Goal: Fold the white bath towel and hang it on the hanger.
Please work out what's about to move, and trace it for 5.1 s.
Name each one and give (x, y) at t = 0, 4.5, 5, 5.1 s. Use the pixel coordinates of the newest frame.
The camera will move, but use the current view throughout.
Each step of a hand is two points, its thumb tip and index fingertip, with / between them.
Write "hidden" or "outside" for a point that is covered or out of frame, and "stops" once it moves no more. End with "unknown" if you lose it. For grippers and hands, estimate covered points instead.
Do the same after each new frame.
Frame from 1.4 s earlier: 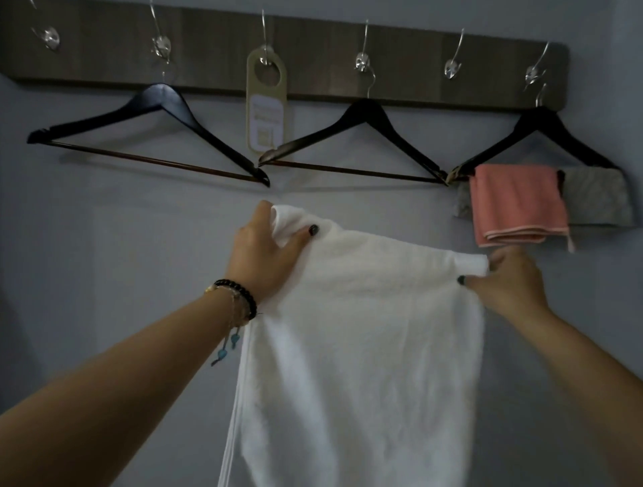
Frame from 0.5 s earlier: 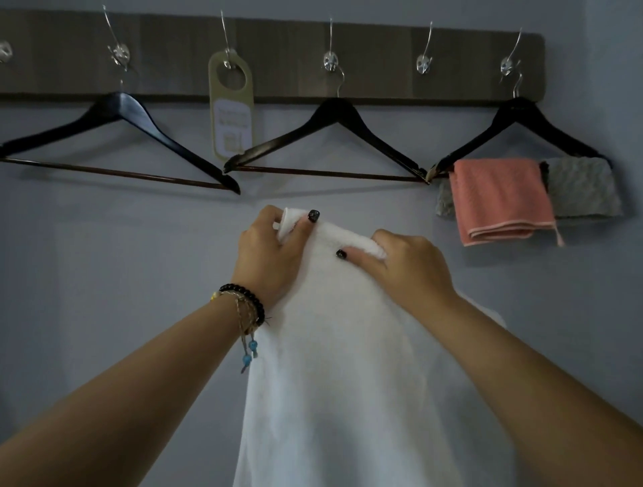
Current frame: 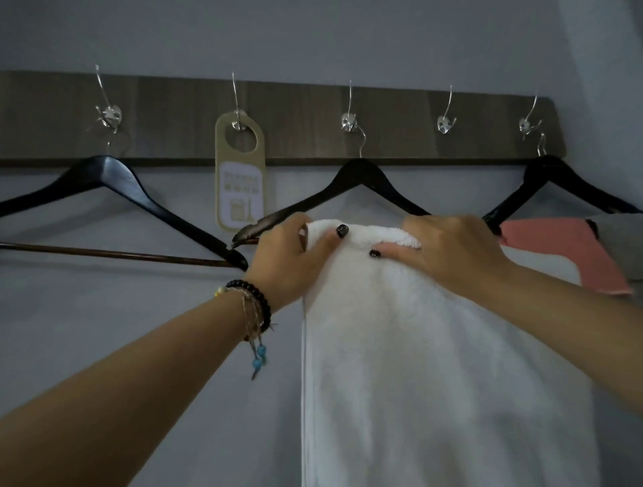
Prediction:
white bath towel: (422, 362) (366, 337) (349, 340) (354, 343)
right hand: (378, 251)/(424, 249) (414, 228)/(433, 217) (322, 243)/(329, 238) (317, 248)/(330, 239)

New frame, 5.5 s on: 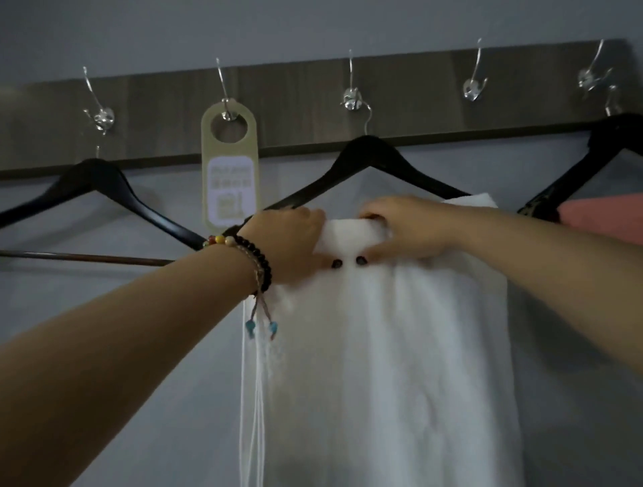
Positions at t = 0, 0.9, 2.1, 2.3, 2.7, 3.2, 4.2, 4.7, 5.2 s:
white bath towel: (382, 356) (368, 339) hidden hidden hidden hidden hidden hidden hidden
black wooden hanger: (368, 153) (390, 112) hidden hidden hidden hidden hidden hidden hidden
left hand: (342, 251)/(319, 224) (317, 221)/(299, 203) unknown
right hand: (354, 259)/(355, 225) (437, 202)/(437, 194) unknown

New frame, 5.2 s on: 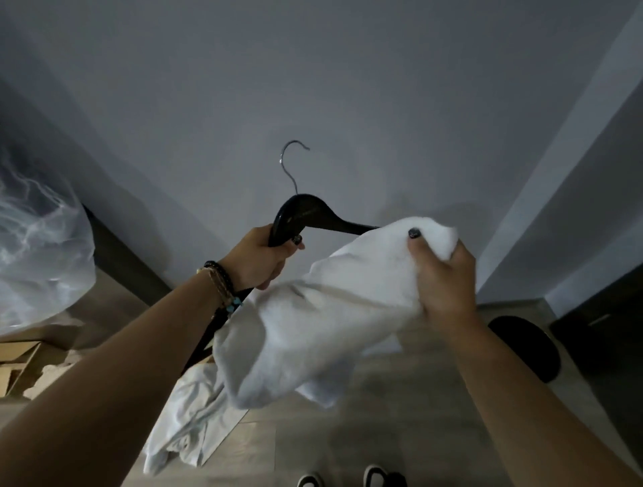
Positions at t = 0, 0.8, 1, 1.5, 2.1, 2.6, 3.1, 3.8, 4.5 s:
white bath towel: (327, 316) (359, 315) (351, 334) (359, 316) (355, 290) (335, 246) (335, 248) (326, 204) (349, 240)
black wooden hanger: (303, 213) (382, 188) (338, 162) (327, 159) (382, 99) (356, 37) (393, 59) outside (351, 1)
left hand: (290, 241)/(296, 249) (354, 215)/(328, 220) (288, 189)/(274, 173) (287, 226)/(290, 241) (268, 278)/(265, 265) (260, 163)/(255, 196) (271, 188)/(274, 179) (203, 117)/(225, 131) (226, 132)/(184, 127)
right hand: (414, 230)/(417, 236) (375, 222)/(386, 222) (344, 194)/(372, 218) (341, 182)/(383, 200) (393, 122)/(423, 160) (365, 66)/(410, 106) (399, 89)/(449, 125) outside/(420, 22) (367, 26)/(410, 83)

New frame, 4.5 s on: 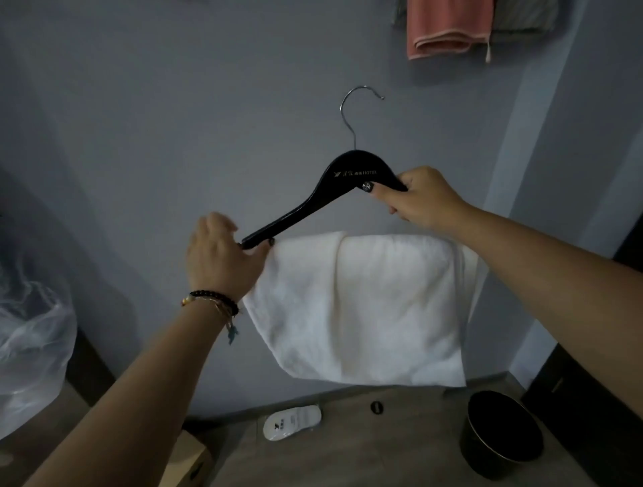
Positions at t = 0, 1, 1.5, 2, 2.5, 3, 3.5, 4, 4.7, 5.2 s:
white bath towel: (362, 306) (341, 369) (344, 375) (358, 355) (354, 370) (347, 361) (341, 367) (328, 320) (355, 290) (347, 286)
black wooden hanger: (355, 171) (345, 273) (313, 271) (337, 278) (347, 268) (342, 245) (328, 231) (329, 199) (337, 158) (335, 135)
left hand: (270, 237)/(238, 234) (320, 297)/(317, 328) (296, 295)/(293, 329) (325, 351)/(309, 330) (318, 347)/(314, 327) (323, 272)/(338, 296) (323, 308)/(327, 302) (308, 356)/(301, 362) (335, 358)/(332, 356) (291, 325)/(299, 334)
right hand: (366, 183)/(389, 209) (392, 305)/(403, 322) (409, 278)/(407, 282) (412, 288)/(412, 286) (423, 284)/(434, 278) (376, 269)/(368, 285) (318, 235)/(321, 249) (320, 196)/(327, 214) (327, 154)/(340, 176) (320, 124)/(342, 155)

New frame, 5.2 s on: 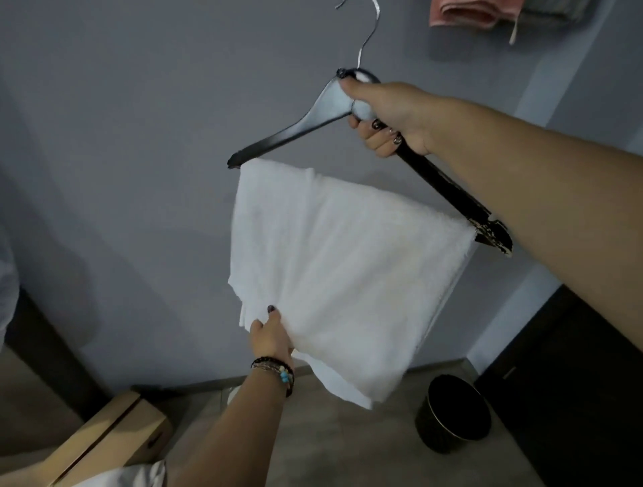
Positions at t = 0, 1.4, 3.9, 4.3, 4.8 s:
white bath towel: (342, 271) (350, 272) (338, 301) (323, 279) (314, 289)
black wooden hanger: (352, 95) (359, 106) (373, 128) (361, 127) (344, 109)
left hand: (273, 306)/(281, 316) (230, 193)/(221, 194) (305, 281)/(309, 258) (278, 243)/(282, 211) (306, 189)/(282, 202)
right hand: (336, 79)/(357, 121) (345, 91)/(364, 139) (358, 99)/(368, 103) (342, 124)/(337, 115) (320, 132)/(315, 123)

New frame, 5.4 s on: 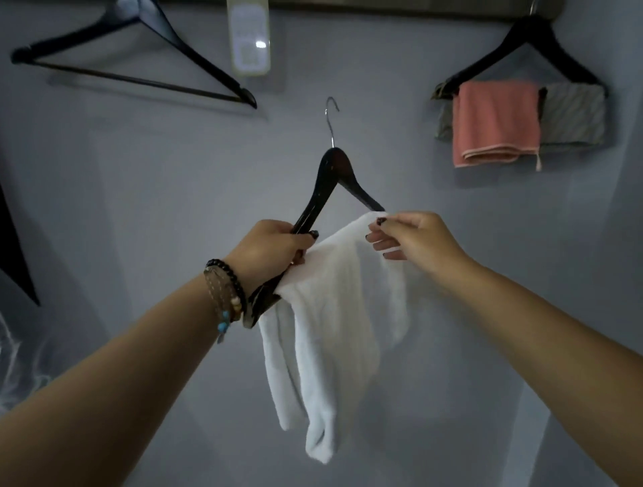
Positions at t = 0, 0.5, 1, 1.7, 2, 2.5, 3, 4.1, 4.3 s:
white bath towel: (332, 326) (393, 277) (462, 218) (354, 134) (342, 138) (348, 153) (351, 172) (361, 167) (355, 171)
black wooden hanger: (335, 168) (395, 114) (429, 65) outside (351, 8) (352, 27) (353, 30) (359, 19) (359, 19)
left hand: (316, 233)/(303, 253) (417, 152)/(411, 174) (377, 134)/(372, 133) (313, 22)/(308, 23) (299, 34)/(293, 39) (294, 70)/(286, 62) (272, 86)/(279, 91) (304, 174)/(287, 172) (281, 197)/(266, 183)
right hand: (378, 225)/(368, 230) (391, 145)/(387, 143) (464, 91)/(453, 82) (391, 14)/outside (370, 25)/(373, 10) (366, 61)/(367, 50) (357, 77)/(374, 91) (339, 174)/(343, 143) (342, 190)/(348, 159)

